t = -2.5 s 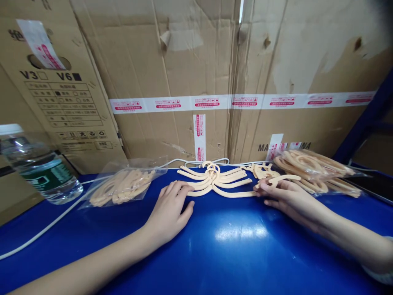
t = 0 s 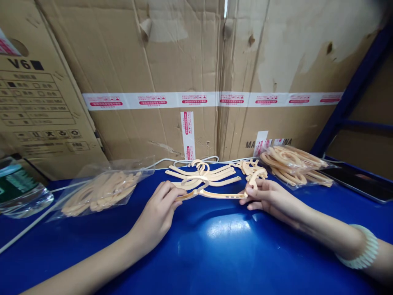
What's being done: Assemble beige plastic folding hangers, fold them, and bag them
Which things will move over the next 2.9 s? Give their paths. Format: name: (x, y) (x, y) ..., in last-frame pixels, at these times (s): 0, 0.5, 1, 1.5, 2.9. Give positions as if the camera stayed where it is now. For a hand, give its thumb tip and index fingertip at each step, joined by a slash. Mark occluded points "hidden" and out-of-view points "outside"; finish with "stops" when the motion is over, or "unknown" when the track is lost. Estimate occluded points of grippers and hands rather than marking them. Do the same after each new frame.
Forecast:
beige plastic hanger: (198, 192) (198, 188) (198, 184) (198, 184) (204, 214)
small beige hooked hanger piece: (255, 176) (260, 173) (264, 172) (265, 172) (274, 217)
left hand: (177, 198)/(189, 197) (177, 198)/(188, 197) (179, 199)/(190, 197) (179, 199)/(190, 197) (163, 225)/(175, 227)
right hand: (242, 190)/(249, 192) (245, 186)/(252, 190) (246, 184)/(253, 188) (247, 187)/(255, 190) (273, 217)/(270, 214)

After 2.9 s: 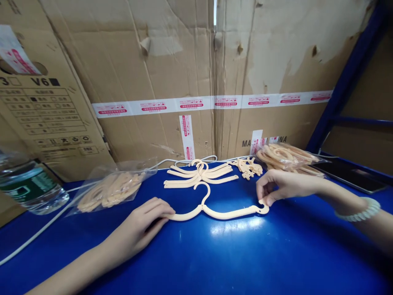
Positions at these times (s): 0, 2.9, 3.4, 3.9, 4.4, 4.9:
beige plastic hanger: (202, 206) (193, 203) (197, 199) (193, 196) stops
small beige hooked hanger piece: (265, 207) (250, 189) stops
left hand: (166, 216)/(176, 218) (160, 219)/(174, 215) (161, 213)/(173, 210) (161, 211)/(172, 204) (165, 220)/(179, 214) (165, 220)/(179, 218)
right hand: (263, 207)/(262, 206) (249, 179)/(247, 177) (243, 198)/(250, 199) (239, 188)/(244, 188) (238, 194)/(229, 190) (244, 187)/(233, 188)

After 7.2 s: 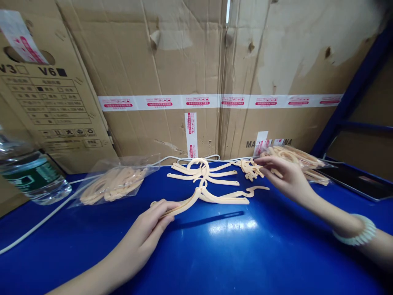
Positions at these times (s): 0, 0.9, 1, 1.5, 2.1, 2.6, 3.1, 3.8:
beige plastic hanger: (200, 189) (198, 186) (198, 186) (198, 187) (197, 184) (197, 192) (200, 197) (198, 184)
small beige hooked hanger piece: hidden hidden (250, 172) (253, 169) (247, 162) (258, 166) (254, 177) (259, 175)
right hand: (259, 171)/(253, 165) (253, 176)/(246, 174) (253, 177)/(244, 176) (254, 173)/(249, 173) (257, 172)/(255, 169) (249, 185)/(247, 185) (246, 190)/(247, 194) (245, 190)/(251, 192)

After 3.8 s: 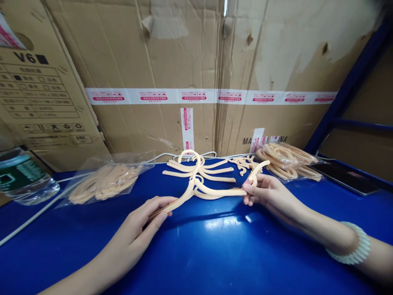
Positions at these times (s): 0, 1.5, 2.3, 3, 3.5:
beige plastic hanger: (193, 181) (195, 198) stops
small beige hooked hanger piece: (255, 171) (249, 189) (251, 190) stops
left hand: (168, 212)/(178, 202) (160, 210)/(164, 197) (163, 206)/(167, 199) (160, 207)/(165, 197) (158, 207)/(164, 199)
right hand: (241, 186)/(247, 188) (249, 194)/(242, 185) (249, 193)/(248, 190) (252, 170)/(252, 175) (260, 160)/(255, 170)

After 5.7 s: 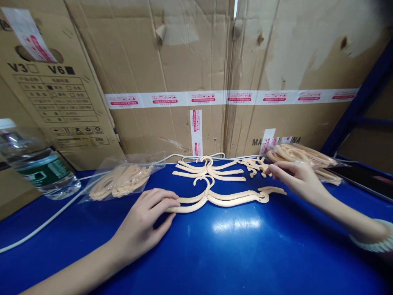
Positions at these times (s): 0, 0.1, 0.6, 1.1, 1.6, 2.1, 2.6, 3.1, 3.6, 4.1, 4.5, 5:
beige plastic hanger: (208, 172) (208, 172) (208, 172) (208, 172) (208, 172) (208, 172) (211, 168) (217, 158) (201, 185) (206, 192) (206, 193) (201, 190)
small beige hooked hanger piece: hidden hidden hidden hidden hidden hidden hidden hidden hidden (253, 166) (259, 160) (242, 166)
left hand: (172, 209)/(182, 207) (172, 210)/(182, 209) (177, 224)/(189, 227) (176, 226)/(189, 230) (178, 224)/(189, 230) (179, 225)/(189, 231) (178, 225)/(188, 231) (171, 208)/(177, 188) (175, 212)/(190, 204) (178, 214)/(195, 202) (177, 213)/(193, 202) (174, 212)/(189, 202)
right hand: (268, 168)/(267, 176) (267, 168)/(266, 176) (266, 168)/(267, 178) (264, 170)/(264, 178) (253, 175)/(249, 176) (242, 180)/(239, 180) (245, 174)/(251, 176) (266, 174)/(270, 174) (258, 183)/(259, 185) (255, 176)/(246, 178) (268, 160)/(264, 160) (261, 177)/(256, 175)

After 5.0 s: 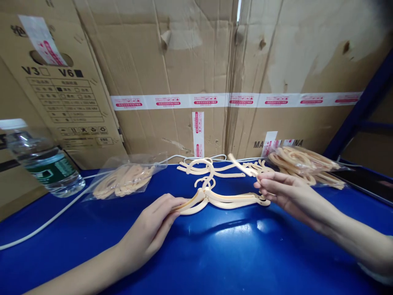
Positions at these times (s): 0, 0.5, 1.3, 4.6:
beige plastic hanger: (203, 191) (202, 193) (207, 202) (203, 199)
small beige hooked hanger piece: (243, 168) (268, 179) (265, 181) (264, 197)
right hand: (262, 179)/(257, 177) (257, 187)/(260, 191) (254, 200)/(260, 199) unknown

